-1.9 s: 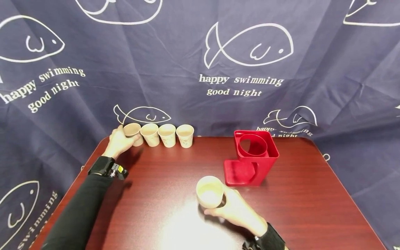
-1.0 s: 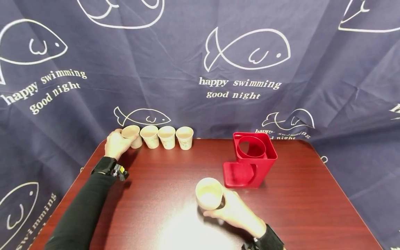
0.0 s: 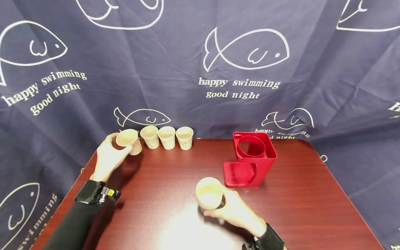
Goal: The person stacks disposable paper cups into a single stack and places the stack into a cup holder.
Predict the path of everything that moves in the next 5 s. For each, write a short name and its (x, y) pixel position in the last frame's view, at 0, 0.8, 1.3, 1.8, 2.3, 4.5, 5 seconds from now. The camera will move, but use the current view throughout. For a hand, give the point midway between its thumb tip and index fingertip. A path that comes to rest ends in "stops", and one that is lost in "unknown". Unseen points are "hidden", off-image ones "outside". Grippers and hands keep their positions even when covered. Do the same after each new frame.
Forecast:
white paper cup: (129, 141) (144, 146) (166, 154) (190, 162) (208, 172) hidden hidden
left hand: (122, 140) (139, 146) unknown

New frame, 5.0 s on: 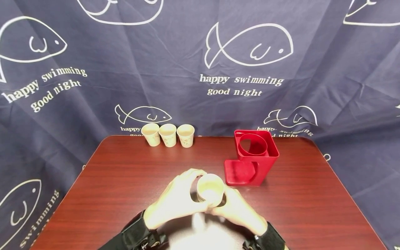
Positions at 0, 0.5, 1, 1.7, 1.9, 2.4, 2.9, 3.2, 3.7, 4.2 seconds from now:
white paper cup: (151, 135) (151, 135) (151, 135) (151, 135) (151, 135) (151, 134) (152, 133) (151, 134) (146, 135) (142, 136)

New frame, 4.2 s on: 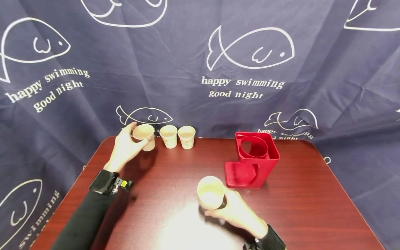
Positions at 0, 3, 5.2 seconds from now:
white paper cup: (144, 137) (213, 182) (211, 192)
left hand: (139, 131) (212, 183) (209, 188)

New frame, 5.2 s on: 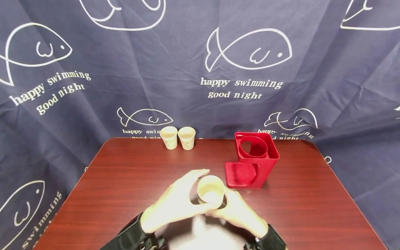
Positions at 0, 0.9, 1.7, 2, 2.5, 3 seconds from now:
left hand: (208, 188) (171, 135) (161, 130) (162, 131) (164, 133) (164, 134)

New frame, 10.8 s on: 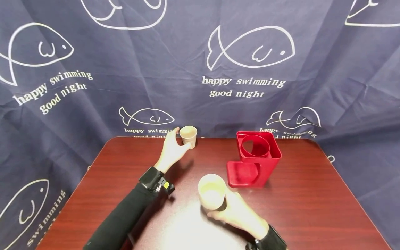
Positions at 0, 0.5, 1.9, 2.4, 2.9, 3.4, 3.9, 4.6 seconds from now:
white paper cup: (189, 137) (188, 137) (189, 144) (198, 151) (201, 151) (206, 162) (215, 180) (212, 187)
left hand: (181, 136) (181, 132) (186, 143) (198, 155) (200, 150) (207, 164) (216, 182) (213, 188)

